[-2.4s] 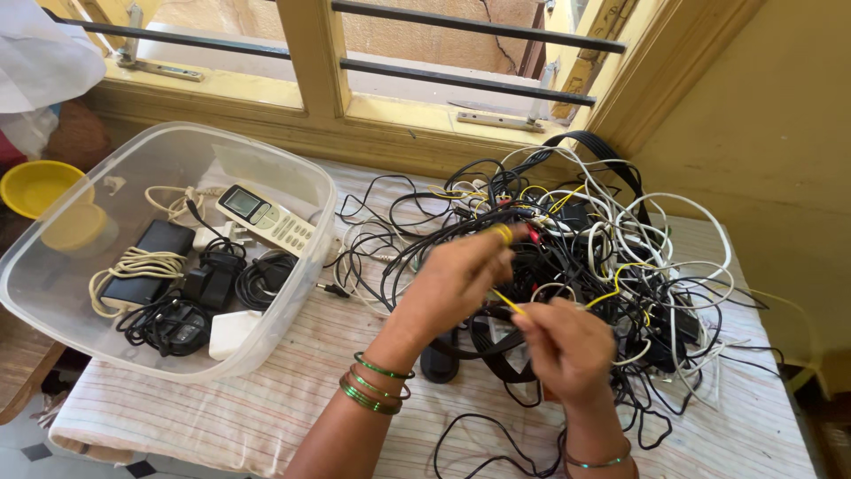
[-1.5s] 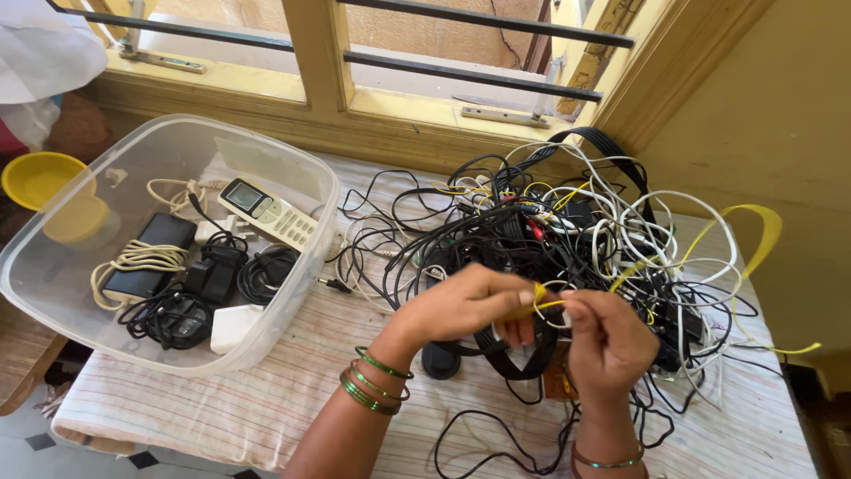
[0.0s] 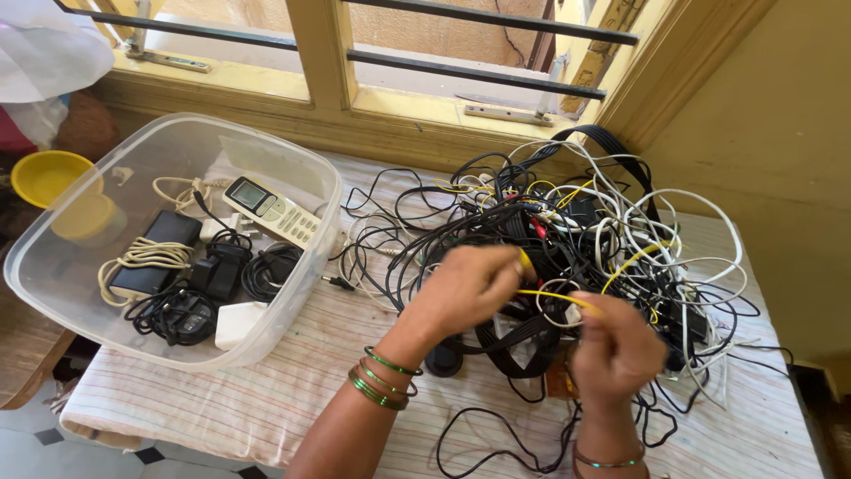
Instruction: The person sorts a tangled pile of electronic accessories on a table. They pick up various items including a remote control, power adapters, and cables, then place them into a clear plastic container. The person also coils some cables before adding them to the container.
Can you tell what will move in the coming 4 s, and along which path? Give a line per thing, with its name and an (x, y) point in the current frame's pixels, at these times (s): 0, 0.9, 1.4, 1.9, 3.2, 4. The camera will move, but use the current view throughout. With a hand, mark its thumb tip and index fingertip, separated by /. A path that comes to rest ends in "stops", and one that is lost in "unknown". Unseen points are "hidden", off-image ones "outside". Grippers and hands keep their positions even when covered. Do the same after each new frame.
yellow cable with green connector: (532, 279) (554, 306) (528, 268) (519, 280) (522, 291) (523, 290)
left hand: (513, 264)/(526, 269) (537, 307)/(555, 340) (532, 279)/(529, 273) (505, 247)/(485, 298) (526, 247)/(521, 286) (529, 252)/(524, 278)
right hand: (590, 304)/(585, 296) (588, 283)/(578, 279) (542, 301)/(547, 296) (543, 288)/(539, 280) (527, 300)/(542, 274) (525, 305)/(543, 264)

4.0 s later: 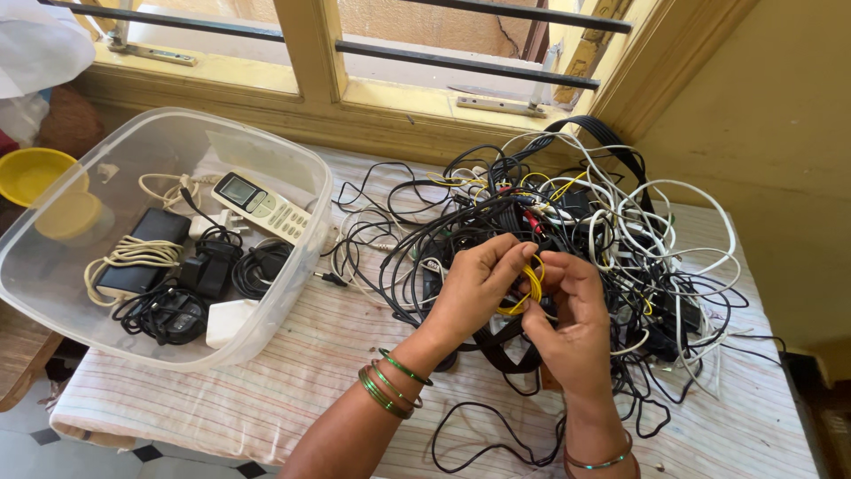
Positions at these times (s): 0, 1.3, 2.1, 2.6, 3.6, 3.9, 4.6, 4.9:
yellow cable with green connector: (523, 286) (538, 310) (536, 296) (538, 302) (515, 290) (508, 280) (511, 279) (525, 274)
left hand: (530, 248)/(524, 274) (555, 296)/(557, 293) (551, 281)/(544, 258) (549, 274)/(551, 267) (521, 251)/(534, 258) (513, 243)/(529, 239) (515, 240)/(534, 234) (521, 245)/(531, 230)
right hand: (525, 302)/(543, 260) (585, 274)/(582, 269) (567, 279)/(562, 267) (573, 277)/(553, 270) (555, 291)/(558, 294) (550, 294)/(553, 293) (549, 293)/(555, 278) (543, 288)/(561, 238)

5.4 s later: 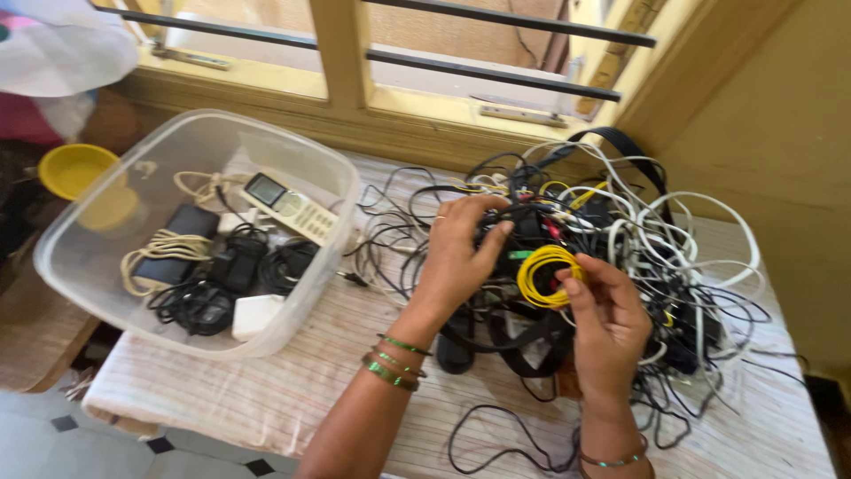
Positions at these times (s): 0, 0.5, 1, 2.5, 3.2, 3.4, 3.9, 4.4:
yellow cable with green connector: (548, 277) (376, 226) (243, 249) (252, 275) stops
long tangled yellow cable: (580, 196) (580, 196) (580, 196) (580, 196) (580, 196) (597, 194) (590, 175) (669, 161)
thick white cable: (654, 243) (654, 243) (654, 243) (654, 243) (654, 243) (654, 243) (627, 224) (672, 233)
left hand: (506, 227)/(500, 206) (503, 239)/(507, 203) (514, 234)/(510, 204) (503, 239)/(505, 212) (557, 205)/(571, 191) (605, 192)/(603, 178) (630, 111)/(636, 127) outside
right hand: (572, 282)/(581, 259) (394, 223)/(392, 190) (231, 240)/(221, 225) (625, 236)/(642, 205) (605, 261)/(610, 246) (604, 262)/(609, 245) (619, 257)/(627, 239) (722, 270)/(740, 254)

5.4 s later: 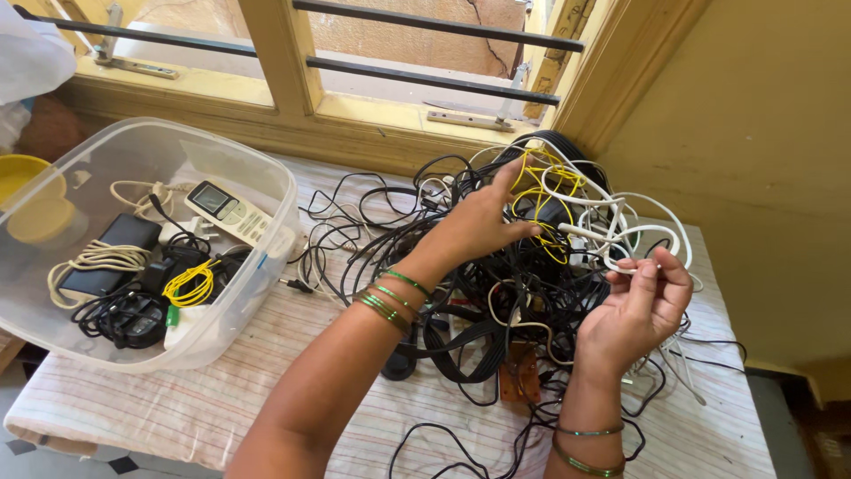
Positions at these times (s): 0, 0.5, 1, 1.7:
long tangled yellow cable: (545, 189) (546, 207) (550, 215) (459, 175)
thick white cable: (625, 236) (601, 231) (640, 248) (619, 244)
left hand: (538, 230)/(522, 160) (546, 204)/(565, 173) (395, 117)/(394, 76) (276, 102)/(290, 73)
right hand: (652, 266)/(660, 255) (590, 251)/(628, 228) (713, 282)/(692, 252) (649, 258)/(665, 240)

